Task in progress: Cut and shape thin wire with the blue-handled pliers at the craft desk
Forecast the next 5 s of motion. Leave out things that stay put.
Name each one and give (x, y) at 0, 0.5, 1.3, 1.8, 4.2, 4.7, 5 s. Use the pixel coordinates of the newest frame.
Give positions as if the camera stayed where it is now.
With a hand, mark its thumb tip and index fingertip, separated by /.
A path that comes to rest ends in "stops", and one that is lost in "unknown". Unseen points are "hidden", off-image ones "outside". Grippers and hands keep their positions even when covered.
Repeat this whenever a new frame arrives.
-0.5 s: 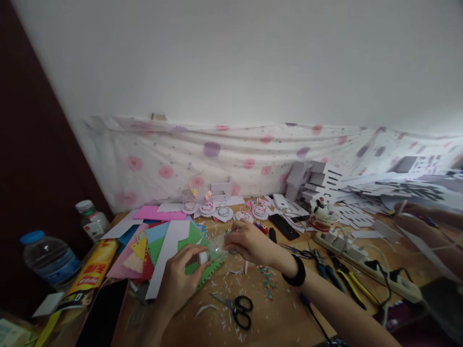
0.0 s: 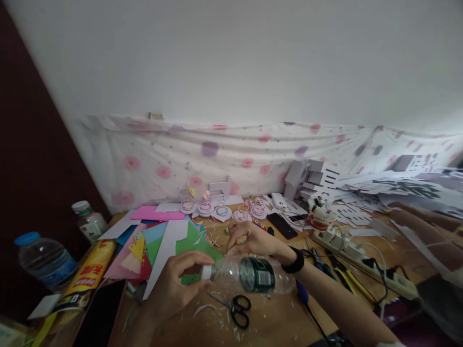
clear plastic bottle with green label: (250, 275) (255, 226) (247, 223) (241, 228) (243, 181) (243, 192) (241, 191)
thin wire: (230, 267) (226, 239) (236, 235) (224, 241) hidden hidden hidden
left hand: (210, 278)/(212, 266) (210, 249)/(207, 239) (220, 262)/(220, 253) (213, 261)/(205, 250) unknown

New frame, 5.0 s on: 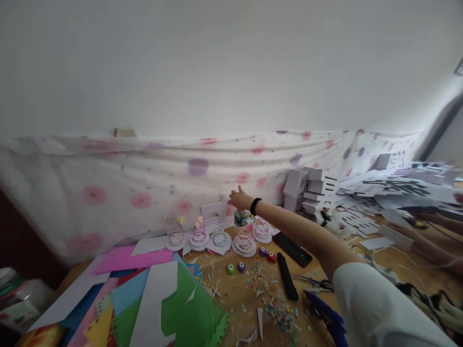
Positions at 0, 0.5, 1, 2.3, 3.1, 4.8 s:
right hand: (230, 208)/(228, 203) outside outside outside outside unknown

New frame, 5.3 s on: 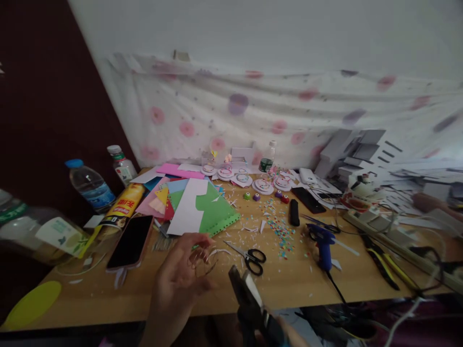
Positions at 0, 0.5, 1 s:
thin wire: (213, 262) (217, 263) (226, 264)
left hand: (217, 276)/(203, 238) (239, 282)/(221, 247) (246, 277)/(231, 248)

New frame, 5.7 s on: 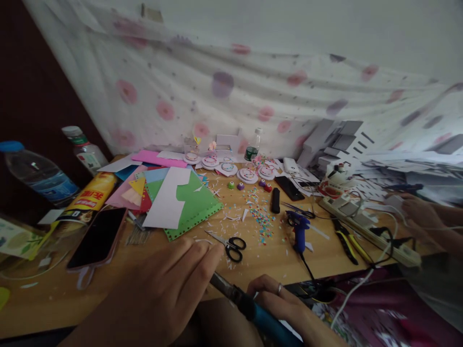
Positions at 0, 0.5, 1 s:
thin wire: hidden (195, 277) (178, 282)
left hand: (196, 277)/(221, 252) (207, 278)/(213, 249) (206, 290)/(210, 267)

